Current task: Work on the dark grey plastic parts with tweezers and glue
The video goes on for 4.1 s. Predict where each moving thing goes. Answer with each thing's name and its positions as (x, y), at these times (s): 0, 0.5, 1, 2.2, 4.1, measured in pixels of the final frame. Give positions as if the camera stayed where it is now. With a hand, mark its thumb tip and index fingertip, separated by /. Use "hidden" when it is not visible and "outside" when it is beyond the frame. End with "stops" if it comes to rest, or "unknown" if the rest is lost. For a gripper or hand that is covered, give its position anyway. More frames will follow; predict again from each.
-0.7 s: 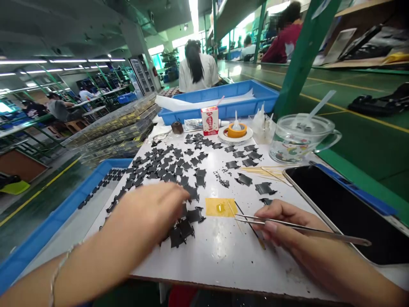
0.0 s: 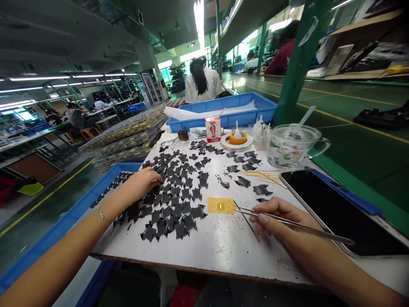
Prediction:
metal tweezers: (294, 224) (302, 246) (305, 264) stops
wooden toothpick: (235, 218) hidden hidden hidden (248, 203)
dark grey plastic part: (262, 200) (262, 200) (273, 207) (234, 250) (228, 237)
left hand: (162, 184)/(160, 182) (241, 243)/(249, 238) (276, 216)/(273, 204) (235, 277)/(242, 267) (224, 240)/(234, 233)
right hand: (254, 211)/(255, 213) (289, 231)/(273, 229) (330, 264)/(296, 248) (230, 213)/(230, 220) (232, 202)/(234, 199)

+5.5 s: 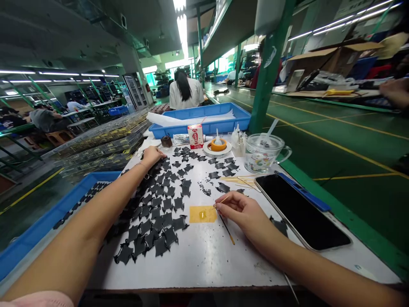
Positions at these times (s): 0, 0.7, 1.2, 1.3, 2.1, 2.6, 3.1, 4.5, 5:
wooden toothpick: (222, 200) (219, 207) (223, 202) (223, 205) (217, 234) (218, 214) (228, 198) stops
dark grey plastic part: hidden (175, 152) (194, 186) (195, 194) (208, 258) (207, 256) (181, 187) hidden hidden
left hand: (168, 152)/(164, 151) (181, 155)/(179, 151) (184, 199)/(197, 193) (194, 246)/(213, 235) (201, 295)/(210, 282) (196, 293)/(203, 283) (180, 185)/(174, 190) (185, 144)/(181, 142) (189, 156)/(188, 141)
right hand: (214, 203)/(218, 205) (213, 208)/(217, 207) (216, 204)/(219, 203) (215, 207)/(219, 206) (213, 242)/(211, 239) (211, 217)/(215, 216) (219, 198)/(224, 200) (219, 202)/(223, 201) (219, 203)/(222, 203)

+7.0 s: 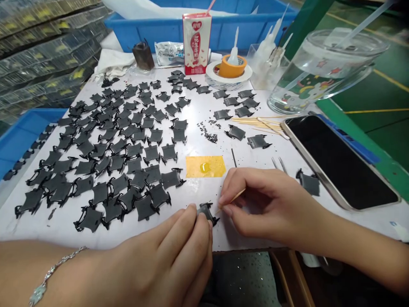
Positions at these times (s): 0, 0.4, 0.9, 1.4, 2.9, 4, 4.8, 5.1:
wooden toothpick: (234, 198) (231, 168) (239, 175) (233, 200) (237, 177) (221, 184) hidden hidden
black-coated thin stick: (234, 159) (234, 159) (234, 159) (234, 159) (234, 159) (238, 161) (245, 183) (245, 184)
dark grey plastic part: (206, 214) (207, 214) (206, 214) (207, 214) (206, 215) (210, 231) (222, 189) (224, 192)
left hand: (212, 284)/(210, 240) (206, 288)/(209, 242) (205, 272)/(209, 239) (198, 271)/(209, 238) (196, 269)/(208, 241) (195, 235)/(229, 232) (231, 193)/(216, 196) (233, 196)/(214, 200)
right hand: (224, 202)/(226, 204) (221, 172)/(221, 172) (224, 181)/(228, 182) (223, 212)/(224, 212) (228, 184)/(224, 185) (242, 164)/(236, 167) (231, 184)/(226, 193) (229, 192)/(229, 194)

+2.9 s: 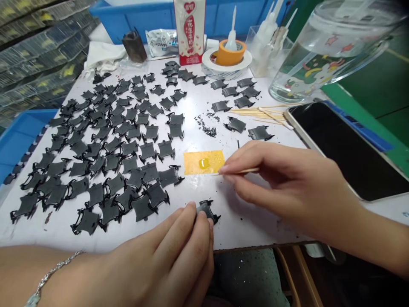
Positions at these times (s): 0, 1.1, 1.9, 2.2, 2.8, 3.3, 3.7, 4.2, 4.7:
wooden toothpick: (238, 171) (221, 179) hidden hidden hidden hidden hidden hidden hidden
black-coated thin stick: (239, 147) (239, 154) (248, 178) (248, 179) (255, 180) (257, 181) (259, 181) (259, 174) (252, 175)
dark grey plastic part: (206, 212) (211, 230) (222, 186) (224, 188) (226, 190) (227, 191) (230, 192) (229, 195) (216, 187)
left hand: (197, 270)/(209, 240) (195, 234)/(230, 230) (231, 189)/(216, 193) (234, 193)/(214, 197) (238, 194)/(215, 198) (238, 199)/(219, 201) (240, 200)/(221, 200) (234, 202)/(218, 202) (218, 186)/(212, 192)
right hand: (228, 179)/(224, 181) (243, 157)/(237, 161) (231, 179)/(226, 189) (229, 188)/(229, 191) (234, 192)/(241, 200) (233, 195)/(243, 201) (233, 193)/(243, 200) (232, 188)/(238, 187) (236, 178)/(230, 181)

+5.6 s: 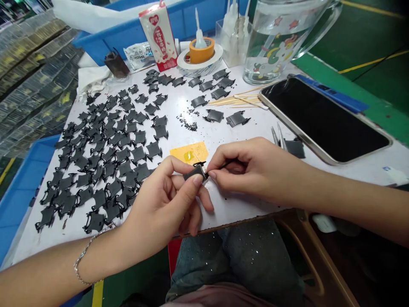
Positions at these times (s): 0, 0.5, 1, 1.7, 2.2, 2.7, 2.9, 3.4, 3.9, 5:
metal tweezers: (279, 139) (279, 139) (279, 139) (279, 139) (279, 139) (279, 139) (279, 139) (279, 139) (279, 139) (365, 152)
black-coated thin stick: (225, 164) (226, 164) (227, 164) (227, 169) (227, 169) (226, 168) (226, 168) (220, 162) (224, 149) (224, 149)
dark grey plastic part: (196, 174) (196, 175) (199, 177) (207, 178) (206, 178) (209, 179) (208, 179) (199, 177) (203, 206) (194, 205)
left hand: (201, 174)/(193, 176) (201, 176)/(193, 179) (205, 179)/(198, 181) (217, 174)/(212, 181) (214, 172)/(210, 185) (217, 174)/(211, 184) (215, 173)/(209, 183) (203, 167)/(195, 180) (196, 208)/(201, 215) (193, 220)/(200, 212)
right hand: (213, 176)/(211, 182) (214, 178)/(212, 182) (215, 181)/(218, 183) (222, 190)/(228, 188) (216, 190)/(227, 192) (223, 192)/(228, 188) (218, 190)/(231, 184) (207, 162)/(240, 160) (225, 120)/(211, 108) (294, 132)/(288, 135)

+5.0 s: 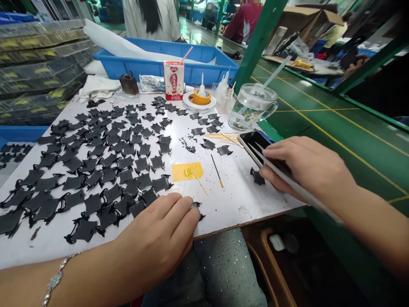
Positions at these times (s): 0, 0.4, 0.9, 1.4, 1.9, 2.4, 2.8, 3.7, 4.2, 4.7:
metal tweezers: (291, 182) (254, 201) (259, 207) (256, 203) (256, 199) (233, 156) (228, 148) (240, 174) (245, 183) (275, 198)
dark grey plastic part: (196, 211) (194, 209) (195, 208) (195, 209) (195, 210) (193, 204) (192, 199) (189, 204) stops
left hand: (194, 224)/(200, 218) (184, 221)/(198, 219) (183, 225)/(196, 217) (186, 228)/(198, 218) (182, 225)/(196, 221) (179, 218)/(204, 218) (190, 218)/(199, 216) (181, 186)/(186, 179) (185, 186)/(188, 189) (193, 185)/(188, 189)
right hand: (261, 166)/(257, 167) (224, 211)/(219, 196) (218, 216)/(220, 219) (216, 211)/(220, 216) (217, 204)/(219, 200) (205, 153)/(208, 152) (205, 147)/(209, 148) (207, 174)/(215, 177) (214, 185)/(219, 185) (224, 199)/(235, 198)

